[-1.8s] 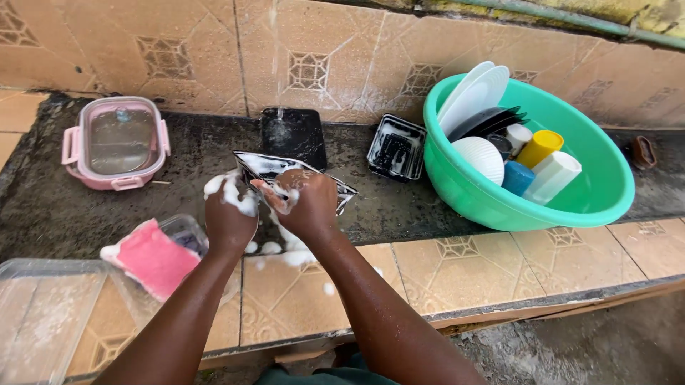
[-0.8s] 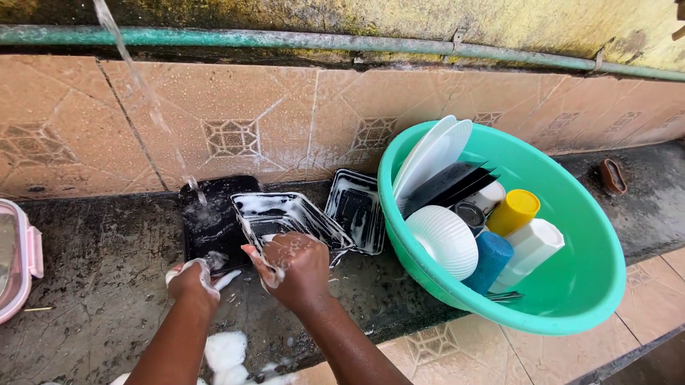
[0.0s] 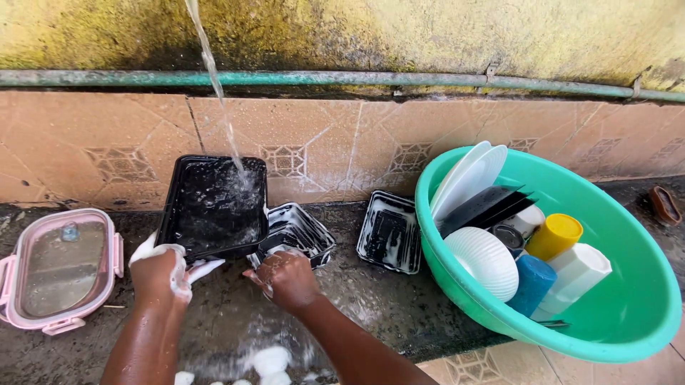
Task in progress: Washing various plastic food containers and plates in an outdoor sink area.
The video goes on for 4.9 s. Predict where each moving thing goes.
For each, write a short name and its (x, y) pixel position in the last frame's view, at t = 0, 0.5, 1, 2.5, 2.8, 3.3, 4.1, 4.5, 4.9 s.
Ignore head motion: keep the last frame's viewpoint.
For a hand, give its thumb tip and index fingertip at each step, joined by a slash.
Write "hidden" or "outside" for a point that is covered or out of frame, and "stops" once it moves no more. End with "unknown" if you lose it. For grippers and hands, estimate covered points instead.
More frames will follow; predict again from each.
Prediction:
large black plastic food tray: (216, 206) (223, 203) (225, 212) (251, 215) (251, 210) (237, 207) (269, 199) (277, 197) (279, 198)
soapy black plastic food tray: (293, 237) (273, 233) (258, 260) stops
small soapy black plastic tray: (391, 232) (391, 232) (391, 232) (342, 227) (394, 225) stops
left hand: (183, 252)/(179, 219) (159, 227)/(166, 193) (187, 265)/(181, 253) (209, 257)/(202, 241) (215, 249)/(218, 243) (205, 250)/(207, 249) (234, 138)/(245, 140) (241, 101)/(234, 107) (249, 138)/(258, 150)
right hand: (246, 273)/(268, 280) (250, 298)/(252, 276) (317, 252)/(324, 227) (274, 221)/(282, 201) (270, 215)/(271, 205) (254, 222)/(271, 190) (264, 189)/(271, 197) (259, 191)/(267, 200) (277, 185)/(275, 198)

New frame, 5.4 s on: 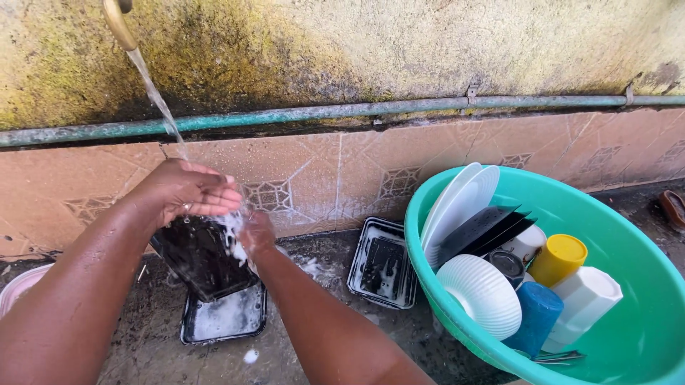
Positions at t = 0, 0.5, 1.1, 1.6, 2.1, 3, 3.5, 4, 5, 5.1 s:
large black plastic food tray: (205, 255) (209, 258) (240, 237) (250, 237) (215, 242) (232, 201) (228, 210) (231, 207) (229, 219) (234, 226)
left hand: (228, 181)/(232, 188) (227, 182)/(235, 192) (222, 188)/(215, 200) (223, 182)/(226, 192) (211, 156)/(222, 162) (190, 214)/(203, 219) (187, 215)/(198, 218) (188, 217)/(202, 221) (172, 228)/(194, 240) (176, 234)/(200, 240)
right hand: (238, 222)/(234, 221) (230, 211)/(225, 209) (282, 216)/(256, 214) (308, 225)/(269, 209) (221, 208)/(222, 209) (204, 264)/(200, 218) (203, 141)/(189, 152) (179, 137)/(197, 165) (281, 212)/(276, 210) (287, 213)/(281, 217)

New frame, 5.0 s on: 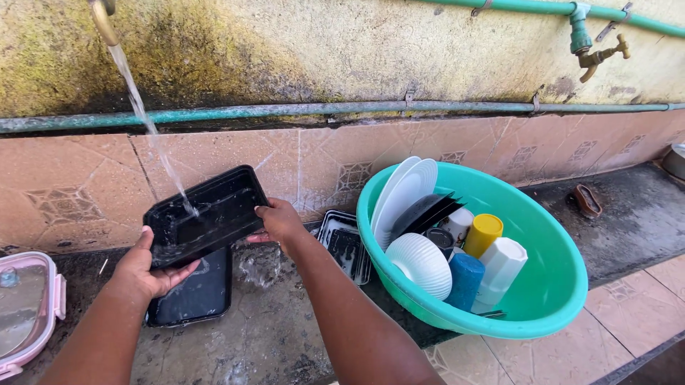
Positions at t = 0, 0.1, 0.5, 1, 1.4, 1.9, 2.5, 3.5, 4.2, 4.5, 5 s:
large black plastic food tray: (205, 216) (210, 224) (222, 224) (217, 227) (218, 230) (216, 226) (185, 231) (164, 243) (165, 232) (178, 224) (176, 230)
left hand: (150, 225)/(172, 238) (154, 232)/(177, 238) (161, 224)/(175, 221) (158, 236)/(175, 239) (158, 237)/(164, 229) (163, 228)/(170, 227) (143, 259)/(147, 251) (187, 165)/(194, 172) (183, 152)/(181, 159) (178, 154)/(170, 162) (185, 145)/(189, 151)
right hand: (255, 208)/(250, 207) (260, 210)/(255, 215) (276, 241)/(281, 234) (270, 215)/(264, 219) (275, 241)/(274, 227) (277, 227)/(270, 226) (239, 221)/(242, 202) (203, 203)/(196, 202) (195, 180)/(189, 189) (204, 172)/(202, 190) (186, 196)/(178, 191)

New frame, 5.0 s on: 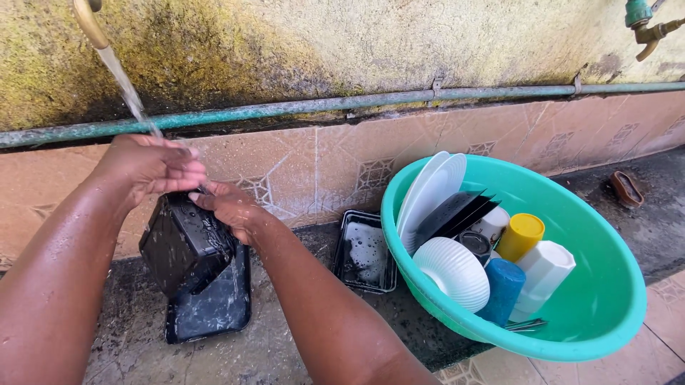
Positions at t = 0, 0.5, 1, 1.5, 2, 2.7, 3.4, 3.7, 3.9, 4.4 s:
large black plastic food tray: (187, 242) (199, 234) (215, 227) (201, 238) (207, 239) (207, 236) (220, 222) (201, 222) (209, 231) (192, 227)
left hand: (192, 150)/(198, 156) (193, 154)/(195, 151) (170, 166)/(174, 176) (183, 147)/(187, 150) (204, 166)/(205, 170) (172, 163)/(168, 158) (197, 184)/(201, 180) (157, 194)/(168, 194) (165, 182)/(170, 179) (170, 161)/(165, 181)
right hand: (197, 204)/(188, 198) (195, 205)/(202, 195) (197, 179)/(210, 187) (200, 176)/(201, 187) (200, 181)/(195, 187) (210, 199)/(222, 204) (207, 201)/(207, 195) (216, 175)/(218, 180) (209, 180)/(211, 183) (184, 204)/(184, 191)

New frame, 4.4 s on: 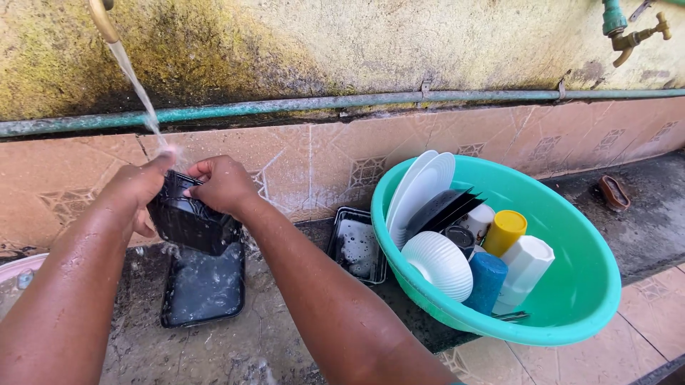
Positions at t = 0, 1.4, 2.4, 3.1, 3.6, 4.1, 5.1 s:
large black plastic food tray: (193, 217) (211, 203) (213, 225) (191, 235) (210, 239) (179, 225) (191, 238)
left hand: (173, 153)/(168, 173) (177, 242)/(186, 233) (177, 266)/(169, 245) (182, 262)/(191, 257) (178, 247)/(175, 232) (152, 263)/(158, 254) (172, 154)/(182, 156)
right hand: (186, 194)/(186, 182) (237, 230)/(275, 206) (252, 227)/(269, 229) (217, 253)/(234, 223) (234, 262)/(225, 272) (215, 237)/(217, 218) (216, 214)/(210, 210)

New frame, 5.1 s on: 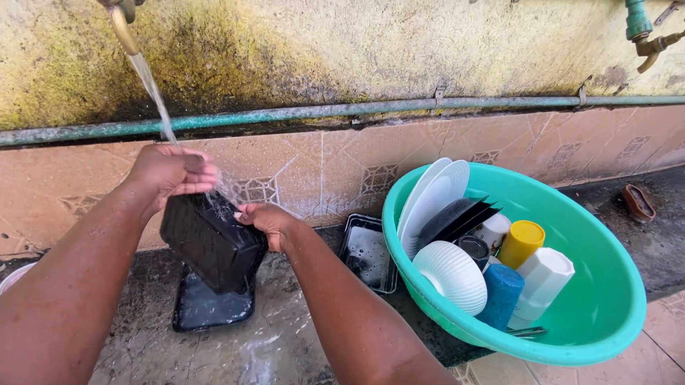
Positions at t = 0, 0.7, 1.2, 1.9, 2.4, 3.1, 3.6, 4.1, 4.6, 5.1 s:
large black plastic food tray: (212, 240) (224, 244) (188, 223) (259, 241) (273, 185) (392, 146) (517, 227) (512, 238) (503, 259) (537, 274)
left hand: (198, 159)/(207, 160) (204, 162)/(201, 171) (197, 136)/(204, 141) (253, 222)/(225, 217) (244, 184)/(252, 185) (365, 204)/(354, 139) (461, 258)/(454, 193) (467, 218)/(443, 209) (444, 257)/(444, 216) (416, 232)/(415, 201)
right hand: (236, 217)/(230, 213) (270, 234)/(261, 230) (225, 187)/(222, 194) (297, 255)/(282, 264) (337, 247)/(307, 264) (444, 198)/(415, 207) (536, 233)/(508, 227) (526, 248)/(499, 241) (545, 269)/(636, 301) (527, 265)/(595, 272)

